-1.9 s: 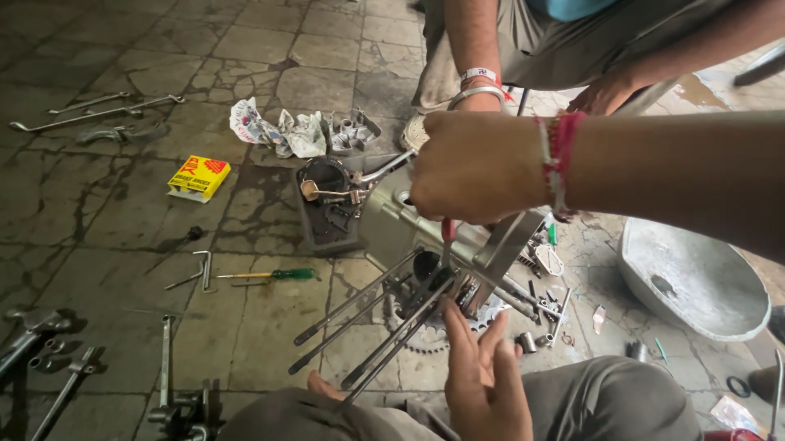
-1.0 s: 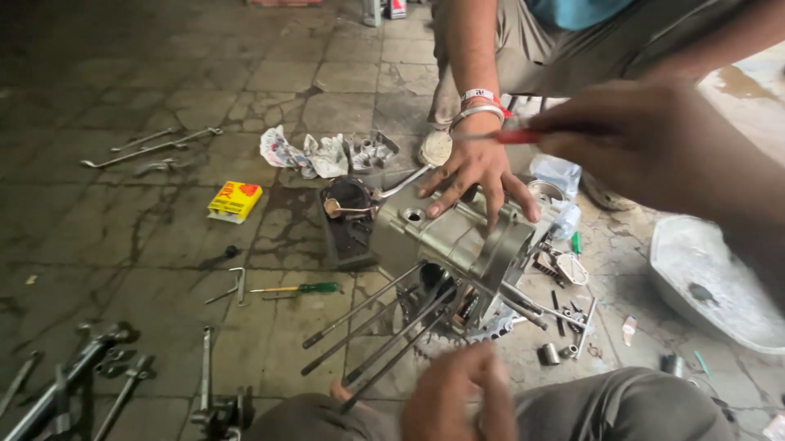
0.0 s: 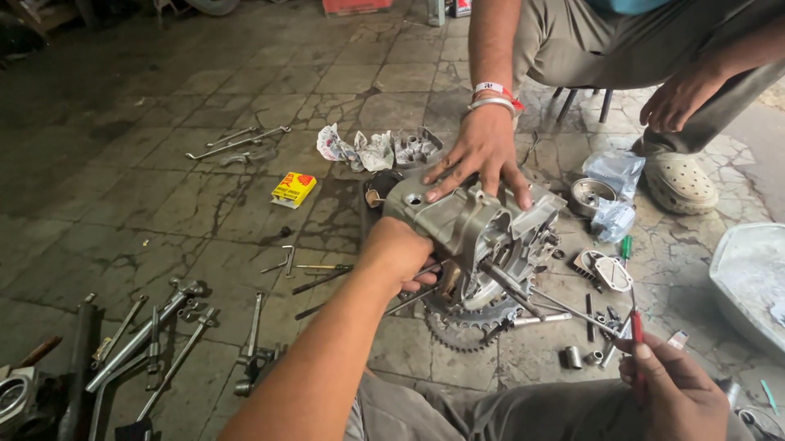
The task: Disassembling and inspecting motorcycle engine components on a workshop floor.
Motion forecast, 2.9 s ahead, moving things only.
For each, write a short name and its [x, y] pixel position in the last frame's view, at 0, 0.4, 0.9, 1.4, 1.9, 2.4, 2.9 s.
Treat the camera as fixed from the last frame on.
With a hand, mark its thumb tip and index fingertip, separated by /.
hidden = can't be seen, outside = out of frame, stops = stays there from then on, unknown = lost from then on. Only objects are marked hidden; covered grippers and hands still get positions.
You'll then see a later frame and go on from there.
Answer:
small red-handled screwdriver: [637, 328] [634, 329] [634, 331] [635, 333] [631, 330] [716, 314] [691, 367]
left hand: [428, 246]/[432, 251] [428, 243]/[438, 248] [435, 235]/[439, 246] [429, 242]/[432, 252] [424, 252]/[421, 263] [396, 372]/[396, 350] unknown
right hand: [641, 351]/[633, 342] [640, 351]/[633, 336] [642, 353]/[635, 338] [642, 355]/[635, 343] [638, 352]/[633, 336] [725, 330]/[711, 324] [697, 382]/[689, 372]

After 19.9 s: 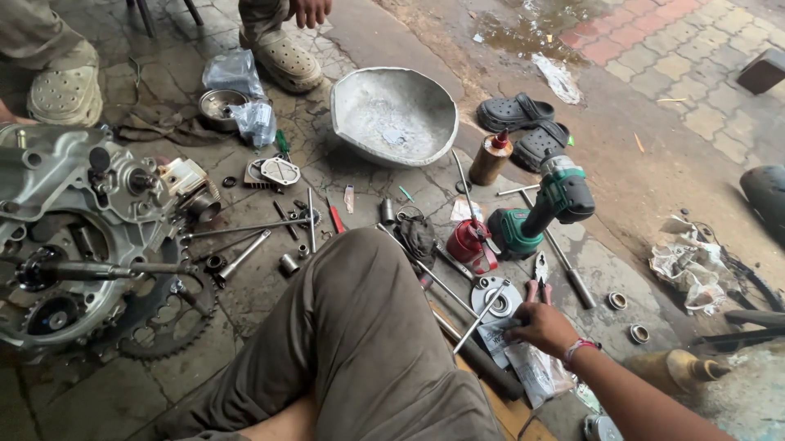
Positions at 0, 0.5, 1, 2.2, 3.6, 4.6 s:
black-edged plastic packet of O-rings: [502, 339] [512, 315] [447, 358] [369, 385] stops
right hand: [509, 338]/[516, 320] [522, 309]/[521, 305] [455, 341]/[450, 333] [399, 386]/[396, 375] [372, 392]/[384, 370] [373, 401]/[375, 380]

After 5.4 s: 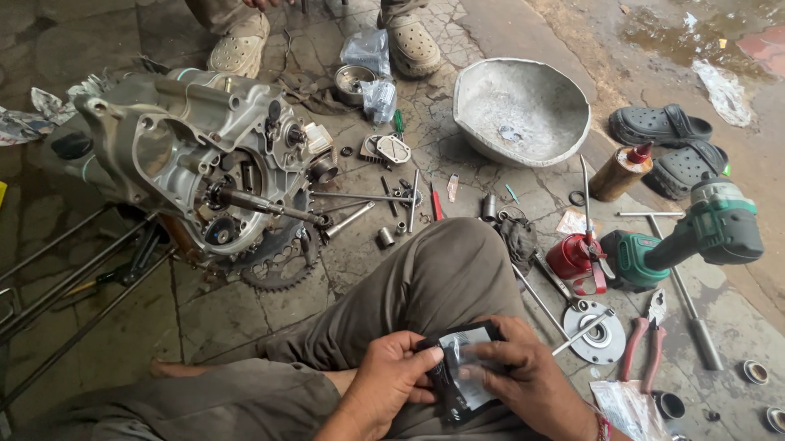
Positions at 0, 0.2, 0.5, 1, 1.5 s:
right hand: [469, 379]/[466, 354] [465, 380]/[465, 354] [473, 374]/[468, 353] [475, 375]/[475, 358] [488, 362]/[487, 359]

